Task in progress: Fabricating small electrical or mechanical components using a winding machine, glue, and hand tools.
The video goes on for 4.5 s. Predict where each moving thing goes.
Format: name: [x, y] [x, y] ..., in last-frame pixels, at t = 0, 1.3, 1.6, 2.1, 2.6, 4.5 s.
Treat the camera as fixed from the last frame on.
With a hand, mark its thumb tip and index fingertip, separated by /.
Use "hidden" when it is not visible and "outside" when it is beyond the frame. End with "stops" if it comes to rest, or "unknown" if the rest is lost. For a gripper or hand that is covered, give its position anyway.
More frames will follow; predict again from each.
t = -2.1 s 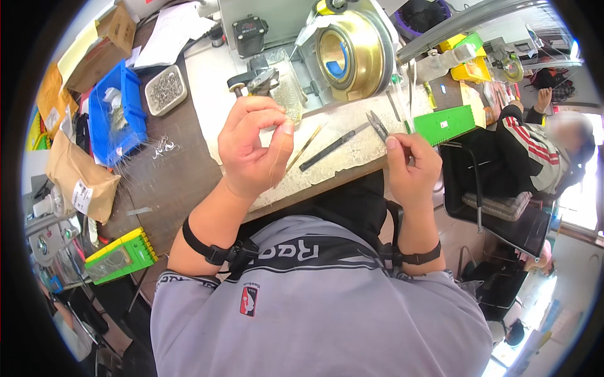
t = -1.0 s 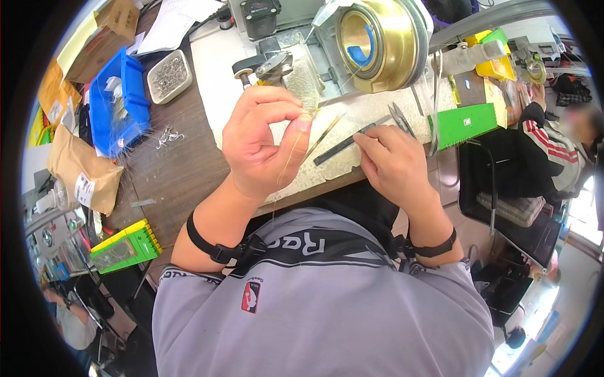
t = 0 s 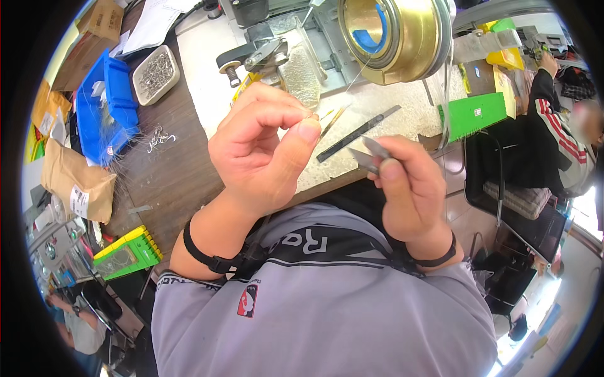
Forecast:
metal thread snips: [376, 160] [366, 141] [360, 140] stops
thin fishing line with small hook: [318, 119] [330, 126] stops
left hand: [310, 126]/[306, 122] [313, 139]/[319, 134] [318, 137]/[318, 133] [316, 136]/[316, 131] [318, 137]/[319, 133] [322, 136]/[320, 132]
right hand: [386, 164]/[376, 142] [349, 153]/[366, 118] [350, 151]/[363, 122] [346, 149]/[360, 124] [344, 151]/[360, 121] [344, 145]/[360, 130]

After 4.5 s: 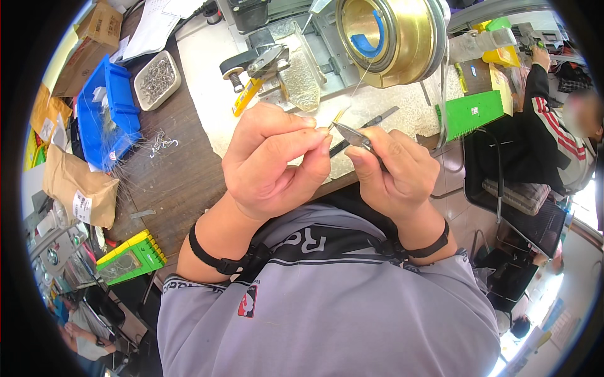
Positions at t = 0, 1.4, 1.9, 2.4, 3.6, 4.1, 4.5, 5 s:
metal thread snips: [361, 140] [361, 140] [362, 141] [362, 142] [404, 137] [411, 118] hidden hidden
thin fishing line with small hook: [330, 127] [330, 127] [331, 127] [330, 128] [326, 127] [316, 106] [339, 110] [335, 111]
left hand: [323, 138]/[321, 135] [322, 137]/[320, 134] [319, 138]/[319, 134] [320, 139]/[320, 135] [320, 131]/[313, 124] [304, 115]/[306, 115] [333, 118]/[328, 120] [327, 118]/[320, 120]

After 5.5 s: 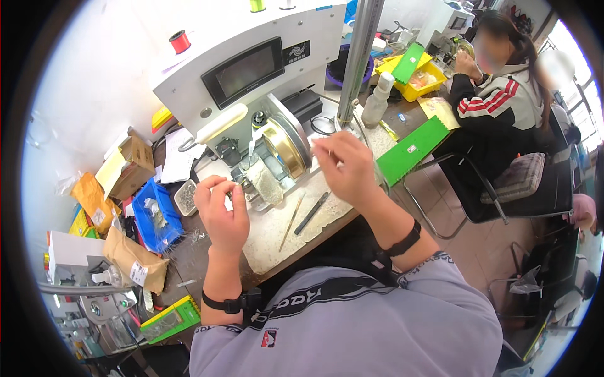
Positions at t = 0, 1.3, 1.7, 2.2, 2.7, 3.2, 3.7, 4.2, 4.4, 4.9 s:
thin fishing line with small hook: [278, 165] [284, 166] [277, 224] [276, 221] [270, 221] outside outside [353, 103] [350, 103] [346, 110]
left hand: [238, 189]/[235, 188] [220, 198]/[217, 198] [258, 231]/[266, 224] [261, 230]/[268, 226] [269, 221]/[254, 197] [327, 267]/[335, 250] [287, 238]/[285, 228] [249, 221]/[247, 227] [247, 220]/[245, 229] [245, 221]/[241, 234]
right hand: [312, 158]/[310, 145] [351, 141]/[353, 132] [294, 226]/[291, 218] [289, 229]/[290, 222] [285, 231]/[287, 222] outside outside [355, 107]/[355, 105] [351, 108]/[350, 106] [347, 114]/[346, 111]

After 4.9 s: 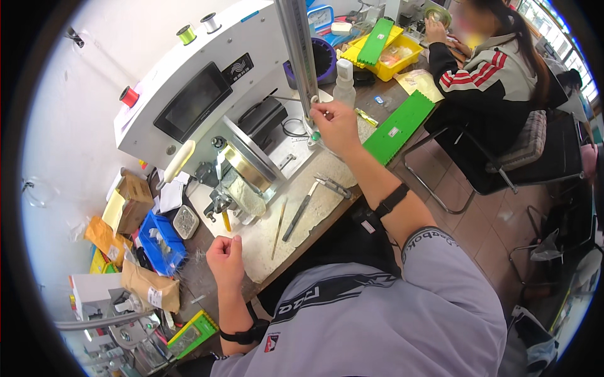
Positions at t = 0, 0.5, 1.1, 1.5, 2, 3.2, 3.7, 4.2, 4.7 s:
left hand: [236, 236]/[235, 248] [212, 246]/[213, 258] [226, 248]/[225, 255] [266, 223]/[259, 209] [263, 170]/[257, 155] [218, 241]/[223, 245] [229, 266]/[227, 262] [180, 187]/[177, 183] [171, 211]/[166, 201]
right hand: [313, 111]/[313, 108] [266, 179]/[268, 173] [249, 244]/[247, 241] [308, 157]/[308, 153] [272, 144]/[269, 141] [282, 145]/[276, 139] [318, 175]/[312, 171] [275, 285]/[259, 265] [257, 305]/[251, 279]

